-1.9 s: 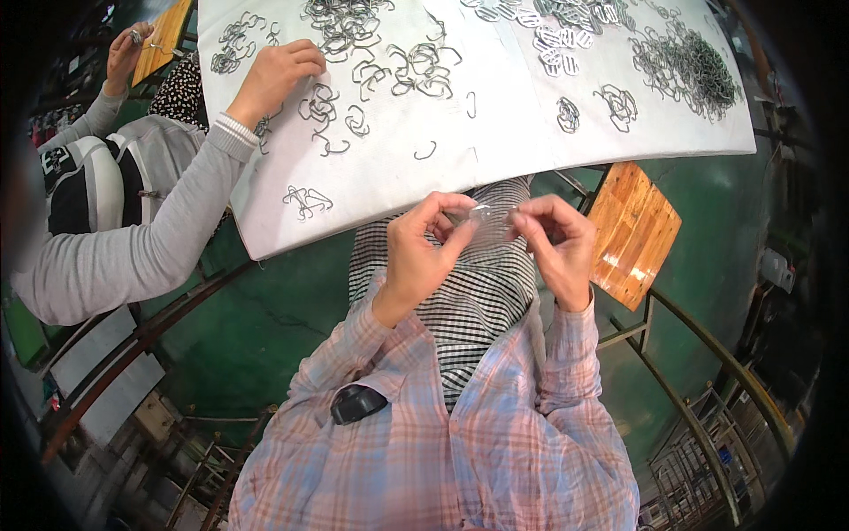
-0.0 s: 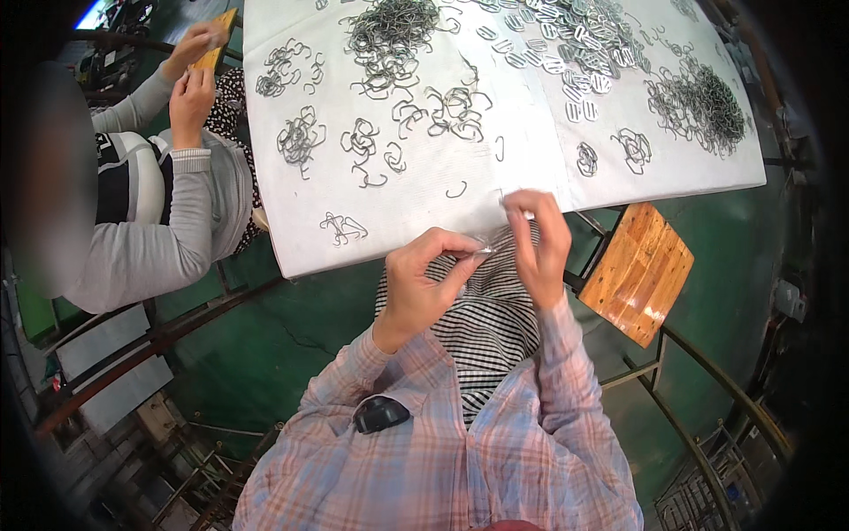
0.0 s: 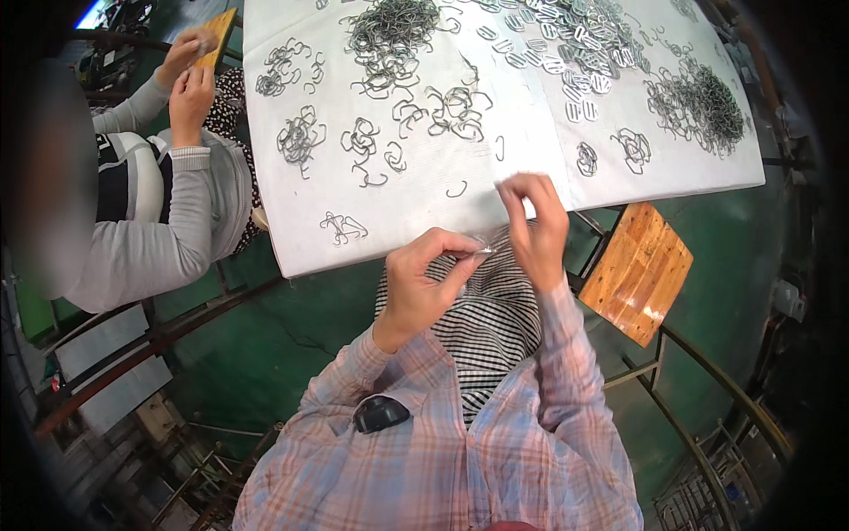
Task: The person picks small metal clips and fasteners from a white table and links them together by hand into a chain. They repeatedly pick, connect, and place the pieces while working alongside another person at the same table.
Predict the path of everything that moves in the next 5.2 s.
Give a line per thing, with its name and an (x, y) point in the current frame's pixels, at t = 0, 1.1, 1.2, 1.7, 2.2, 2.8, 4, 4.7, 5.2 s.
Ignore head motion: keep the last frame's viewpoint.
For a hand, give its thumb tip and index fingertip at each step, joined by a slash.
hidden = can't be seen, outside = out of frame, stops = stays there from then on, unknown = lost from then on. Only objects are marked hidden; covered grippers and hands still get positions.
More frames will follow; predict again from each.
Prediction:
linked metal chain: (486, 248) (495, 246) (498, 247) (512, 241) (507, 239) (480, 247) (486, 265) (473, 254) (472, 253)
slotted metal plate: hidden hidden hidden hidden (529, 163) (473, 242) hidden hidden hidden
curved wire clip: hidden hidden hidden hidden hidden hidden (441, 105) (628, 147) (636, 144)
left hand: (471, 258)/(470, 244) (483, 262)/(478, 246) (487, 259)/(481, 245) (509, 152)/(514, 143) (531, 173)/(528, 159) (465, 248)/(472, 234) (480, 271)/(487, 259) (478, 283)/(489, 271) (473, 285)/(482, 273)
right hand: (500, 192)/(501, 187) (506, 260)/(520, 258) (509, 258)/(523, 257) (502, 254)/(520, 256) (506, 244)/(518, 244) (490, 243)/(497, 235) (441, 106)/(437, 101) (622, 150)/(621, 149) (632, 141)/(633, 134)

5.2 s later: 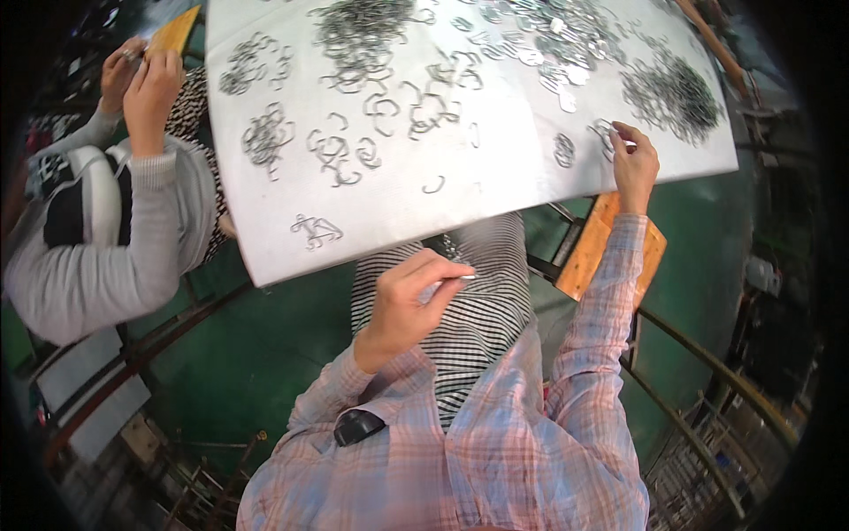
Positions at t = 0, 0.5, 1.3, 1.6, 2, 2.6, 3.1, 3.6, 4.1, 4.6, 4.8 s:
linked metal chain: (452, 251) (453, 262) (452, 258) (464, 260) (451, 270) (465, 278) (457, 250) (462, 253) (463, 257) (451, 257) (449, 251)
curved wire clip: hidden hidden hidden hidden (440, 122) (432, 135) (472, 253) hidden hidden hidden hidden
left hand: (455, 284)/(464, 271) (459, 284)/(468, 270) (447, 285)/(457, 273) (451, 282)/(462, 273) (451, 292)/(462, 279) (456, 283)/(463, 271) (451, 258)/(447, 247) (429, 206)/(437, 186) (474, 66)/(479, 57) (472, 48)/(475, 38) (479, 92)/(482, 85)
right hand: (605, 129)/(606, 123) (441, 105)/(450, 100) (406, 91)/(415, 87) (568, 114)/(575, 114) (458, 125)/(450, 111) (444, 148)/(434, 140) (480, 257)/(482, 253) (465, 271)/(476, 269) (463, 275)/(470, 272) (456, 272)/(461, 270) (458, 265)/(462, 263)

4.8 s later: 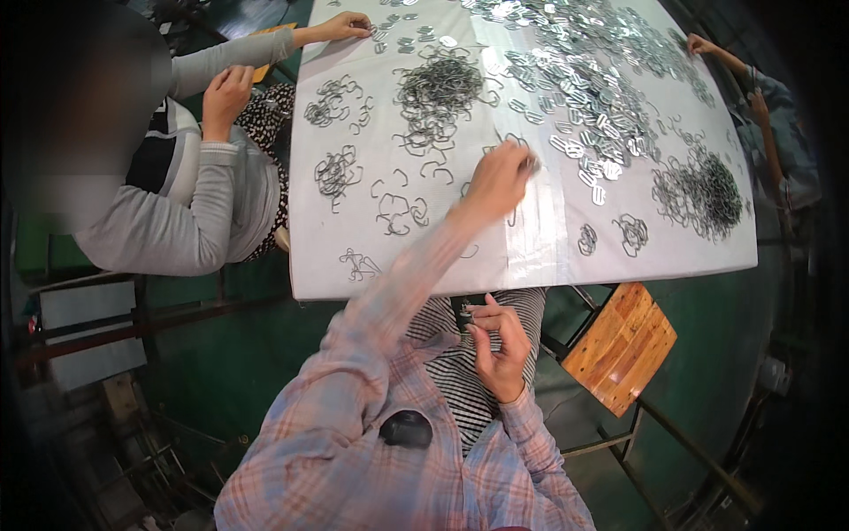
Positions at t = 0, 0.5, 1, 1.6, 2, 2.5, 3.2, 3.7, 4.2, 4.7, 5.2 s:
linked metal chain: (467, 311) (470, 303) (466, 319) (467, 326) (463, 321) (468, 320) (474, 315) (488, 307) (479, 307) (475, 309) (464, 318)
slotted metal plate: (533, 165) (467, 299) hidden hidden hidden hidden hidden hidden hidden hidden hidden
slotted metal plate: hidden hidden hidden hidden hidden hidden hidden hidden (474, 285) (474, 305) hidden
curved wire clip: hidden hidden hidden hidden (463, 177) (490, 215) hidden hidden hidden hidden hidden
left hand: (520, 175)/(523, 169) (460, 308)/(465, 293) (460, 324)/(464, 314) (460, 331)/(465, 322) (454, 325)/(461, 314) (459, 325)/(465, 315) (458, 307)/(465, 295) (550, 139)/(551, 129) (474, 292)/(480, 280) (465, 313)/(473, 298) (455, 322)/(463, 310)
right hand: (472, 324)/(475, 322) (470, 311)/(475, 311) (433, 237)/(417, 223) (471, 167)/(473, 160) (456, 180)/(464, 176) (497, 222)/(498, 216) (485, 327)/(490, 327) (479, 331)/(486, 331) (486, 314)/(492, 314) (479, 314)/(482, 312) (426, 221)/(433, 216)

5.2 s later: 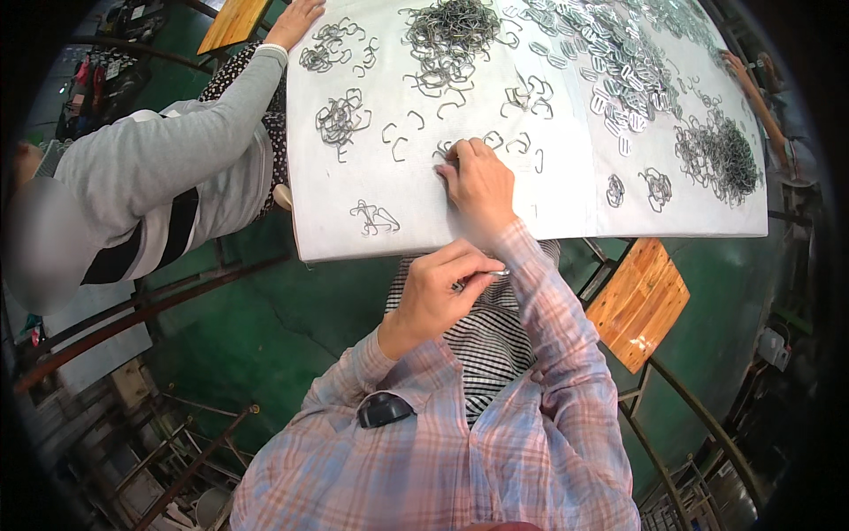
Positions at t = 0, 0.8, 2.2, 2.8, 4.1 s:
linked metal chain: (497, 272) (493, 263) (495, 255) (499, 267) (498, 246)
curved wire clip: (440, 167) (518, 275) hidden hidden hidden
left hand: (488, 277)/(498, 263) (473, 269)/(475, 259) (454, 239)/(469, 204) (534, 80)/(545, 70) (492, 255)/(502, 237)
right hand: (447, 166)/(455, 161) (509, 280)/(513, 273) (494, 272)/(506, 270) (496, 278)/(507, 277) (503, 270)/(515, 269)

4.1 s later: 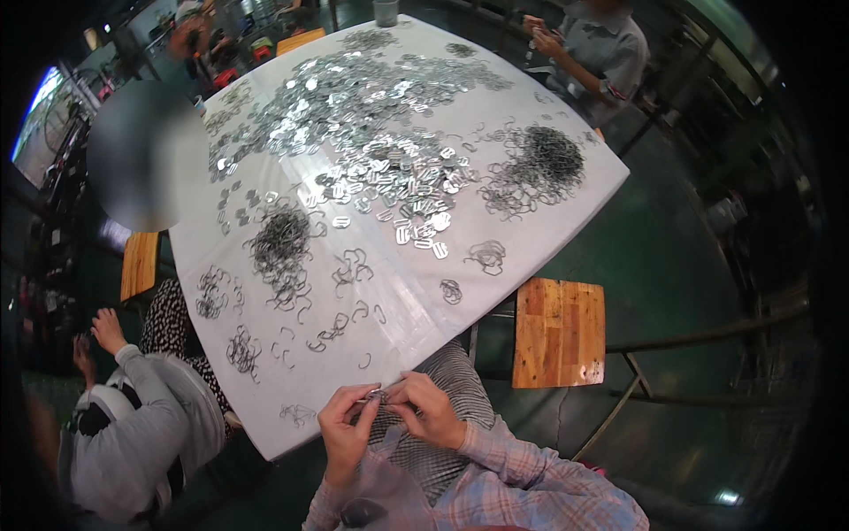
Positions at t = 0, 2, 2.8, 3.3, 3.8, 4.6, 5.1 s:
linked metal chain: (377, 394) (399, 417) (397, 422) (395, 425) (384, 406) (395, 387) (403, 387)
curved wire clip: hidden hidden hidden (308, 286) (359, 300) (403, 375) (409, 379)
left hand: (376, 402)/(376, 388) (397, 421)/(396, 414) (397, 426)/(395, 417) (394, 428)/(391, 420) (377, 408)/(377, 399) (389, 393)/(384, 384) (398, 399)/(393, 390)
right hand: (392, 407)/(397, 403) (331, 289)/(326, 287) (342, 293)/(333, 292) (317, 300)/(316, 294) (373, 292)/(364, 288) (404, 384)/(406, 381) (406, 392)/(414, 386)

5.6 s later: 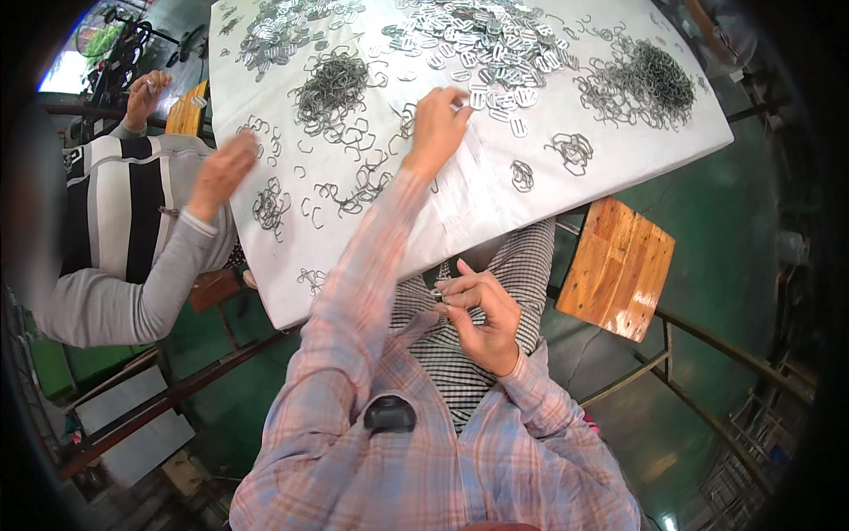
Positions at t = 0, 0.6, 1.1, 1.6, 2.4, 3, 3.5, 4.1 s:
linked metal chain: (442, 283) (433, 297) (421, 310) (385, 302) (366, 302) (390, 297) (395, 294) (379, 299)
slotted metal plate: (478, 100) (432, 276) (407, 314) hidden hidden hidden hidden hidden
left hand: (463, 111)/(458, 100) (430, 279)/(430, 261) (407, 320)/(405, 309) (405, 332)/(401, 325) (406, 337)/(401, 328) (419, 339)/(418, 332) (416, 338)/(416, 329) (408, 340)/(406, 331)
right hand: (437, 306)/(447, 305) (436, 302)/(442, 299) (429, 313)/(429, 309) (355, 153)/(342, 146) (352, 176)/(339, 167) (392, 128)/(369, 109) (370, 109)/(369, 105) (375, 114)/(379, 102)

